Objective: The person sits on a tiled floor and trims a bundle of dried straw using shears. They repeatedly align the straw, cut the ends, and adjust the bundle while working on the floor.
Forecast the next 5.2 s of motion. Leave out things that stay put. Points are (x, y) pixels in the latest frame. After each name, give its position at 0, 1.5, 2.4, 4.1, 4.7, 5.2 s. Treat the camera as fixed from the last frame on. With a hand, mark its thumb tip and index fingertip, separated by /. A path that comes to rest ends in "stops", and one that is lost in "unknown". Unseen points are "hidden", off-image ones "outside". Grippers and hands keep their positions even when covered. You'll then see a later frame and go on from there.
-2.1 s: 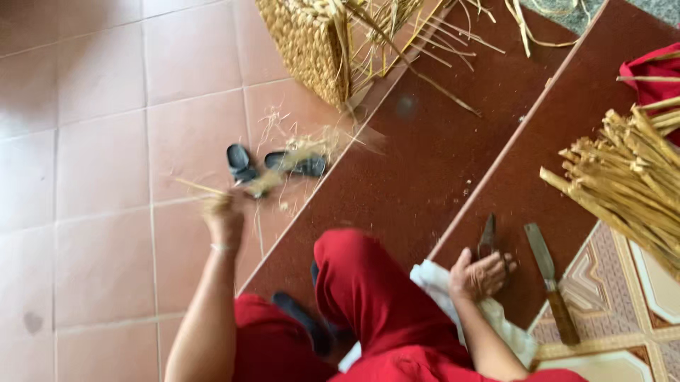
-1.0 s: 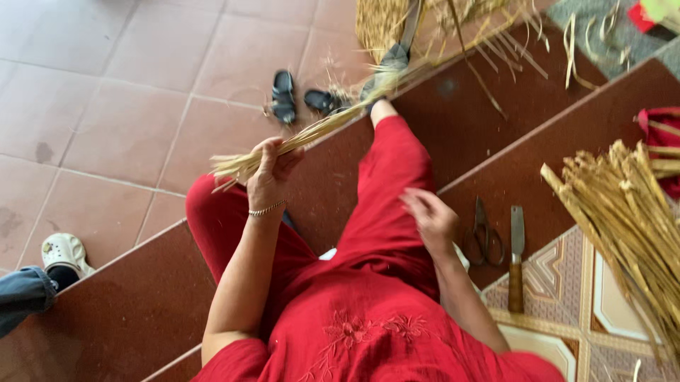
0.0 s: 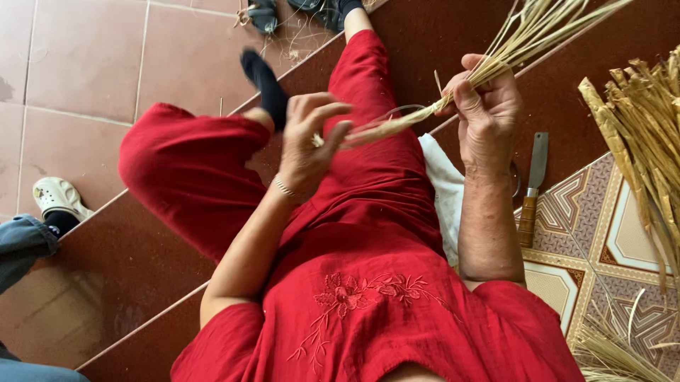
tied bundle of thin pale straw: (473, 81) (501, 62) (554, 72) (510, 61) (443, 25) (426, 63)
left hand: (350, 128)/(347, 111) (257, 102)/(262, 109) (374, 126)/(364, 107) (297, 35)/(296, 7) (364, 124)/(367, 129) (366, 151)/(369, 162)
right hand: (462, 82)/(466, 62) (494, 59)/(494, 62) (574, 72)/(575, 69) (507, 56)/(506, 65) (445, 35)/(439, 40) (427, 56)/(417, 70)

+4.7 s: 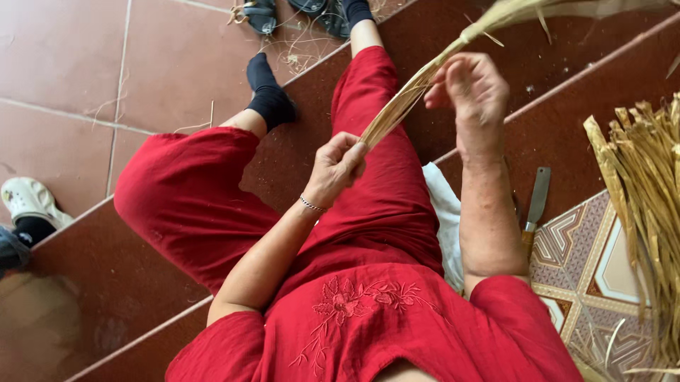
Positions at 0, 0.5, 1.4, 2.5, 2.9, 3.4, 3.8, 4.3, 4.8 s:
tied bundle of thin pale straw: (452, 51) (432, 90) (420, 99) (400, 108) (406, 105) (402, 86) (382, 47) (376, 78) (357, 84)
left hand: (362, 146)/(364, 150) (363, 174)/(365, 184) (370, 193)/(372, 173) (318, 80)/(320, 85) (231, 53)/(217, 48) (369, 100)/(371, 82) (366, 22)/outside outside outside
right hand: (455, 69)/(448, 71) (433, 84)/(422, 96) (411, 107)/(406, 110) (389, 116)/(388, 117) (395, 113)/(393, 114) (391, 95)/(397, 96) (366, 68)/(376, 68) (360, 101)/(371, 103) (345, 119)/(352, 117)

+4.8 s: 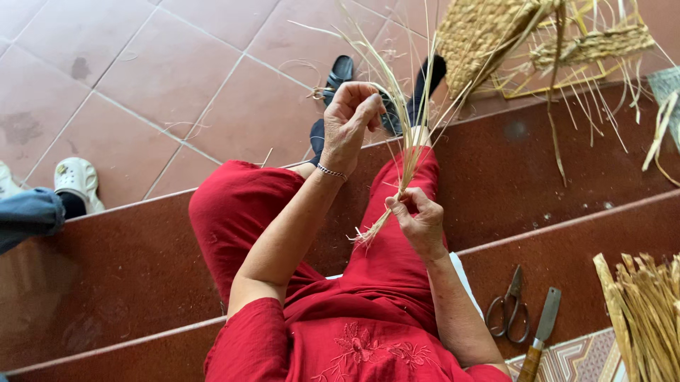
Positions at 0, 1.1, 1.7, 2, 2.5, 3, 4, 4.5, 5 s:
tied bundle of thin pale straw: (407, 175) (353, 152) (383, 119) (346, 152) (319, 169) (358, 145) (341, 144) (335, 152) (337, 150)
left hand: (373, 99)/(373, 95) (253, 50)/(259, 52) (261, 90)/(266, 97) (258, 97)/(262, 105) (256, 102)/(258, 110) (258, 106)/(256, 107) outside outside outside
right hand: (389, 199)/(395, 200) (350, 184)/(358, 184) (362, 135)/(365, 133) (335, 153)/(335, 156) (306, 178)/(307, 180) (351, 144)/(342, 150) (336, 149)/(331, 155) (329, 158)/(324, 159) (329, 154)/(324, 150)

